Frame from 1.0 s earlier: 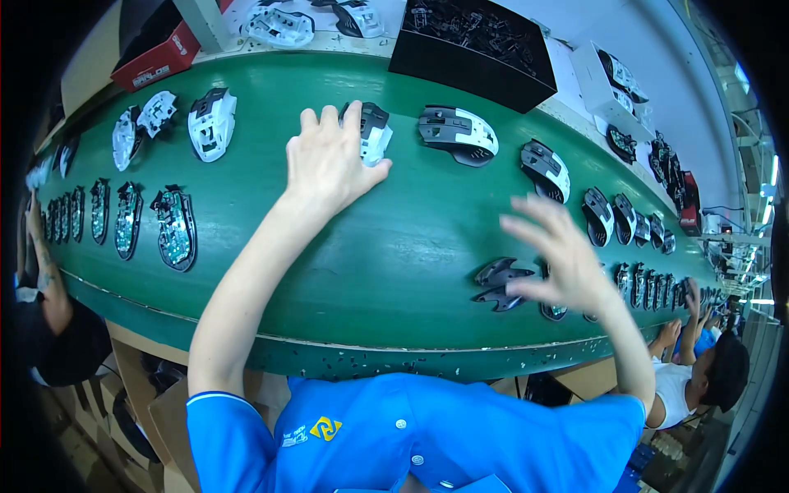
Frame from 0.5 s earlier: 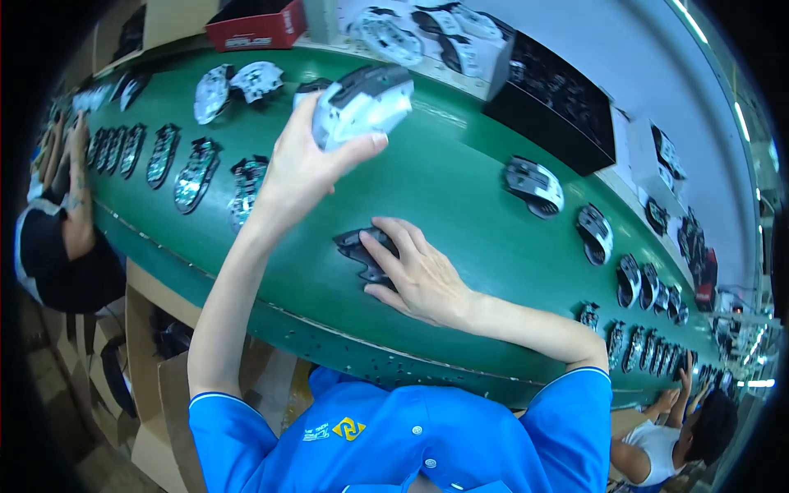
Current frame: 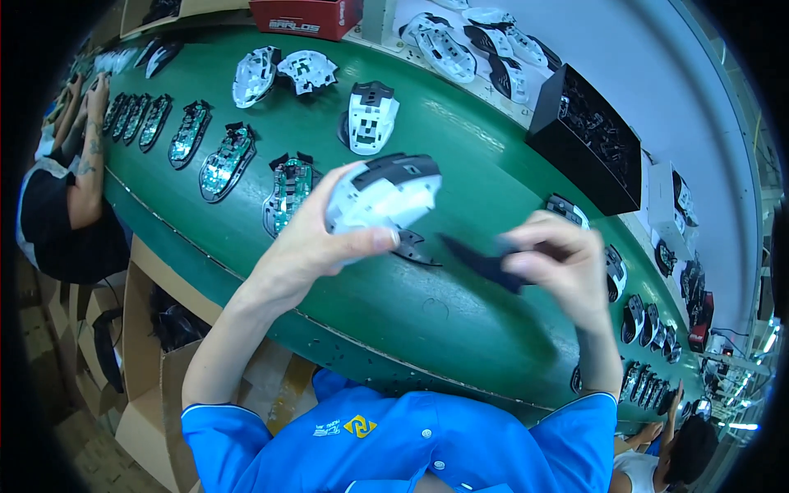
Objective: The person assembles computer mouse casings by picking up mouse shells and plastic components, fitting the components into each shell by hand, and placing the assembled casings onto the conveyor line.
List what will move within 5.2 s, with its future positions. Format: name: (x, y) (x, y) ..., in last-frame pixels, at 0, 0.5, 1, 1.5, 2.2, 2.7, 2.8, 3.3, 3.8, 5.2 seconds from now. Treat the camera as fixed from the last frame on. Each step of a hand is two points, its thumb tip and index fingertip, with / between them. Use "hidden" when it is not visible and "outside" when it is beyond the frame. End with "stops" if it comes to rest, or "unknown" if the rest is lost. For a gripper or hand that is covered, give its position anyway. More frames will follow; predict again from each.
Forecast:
white and dark gray mouse shell: (385, 196) (456, 288) (450, 296) (449, 291) (470, 316) (466, 302) (476, 298) (393, 207) (405, 187) (434, 265)
black curved plastic side panel: (486, 264) (466, 341) (465, 346) (461, 346) (479, 369) (474, 345) (474, 341) (383, 191) (380, 175) (387, 246)
small black plastic insert: hidden hidden hidden hidden hidden hidden hidden hidden (592, 114) (431, 247)
left hand: (397, 237)/(383, 177) (442, 377)/(460, 223) (437, 377)/(442, 240) (431, 374)/(435, 231) (432, 381)/(452, 257) (441, 360)/(460, 252) (460, 353)/(470, 249) (350, 182)/(405, 199) (354, 147)/(428, 173) (429, 265)/(431, 212)
right hand: (492, 270)/(493, 239) (488, 350)/(482, 318) (479, 366)/(471, 328) (489, 353)/(466, 327) (494, 397)/(469, 218) (486, 366)/(476, 235) (478, 362)/(487, 240) (607, 138)/(603, 128) (595, 113)/(591, 113) (464, 283)/(454, 253)

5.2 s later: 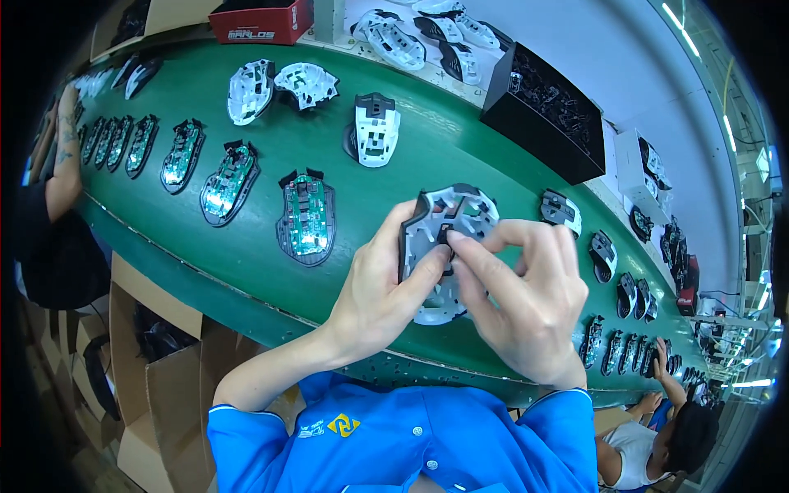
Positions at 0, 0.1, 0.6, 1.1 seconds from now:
left hand: (444, 253)/(437, 208) (442, 248)/(443, 214) (432, 237)/(429, 220) (439, 272)/(437, 217)
right hand: (476, 265)/(469, 238) (483, 265)/(467, 233) (450, 254)/(482, 176) (456, 268)/(505, 191)

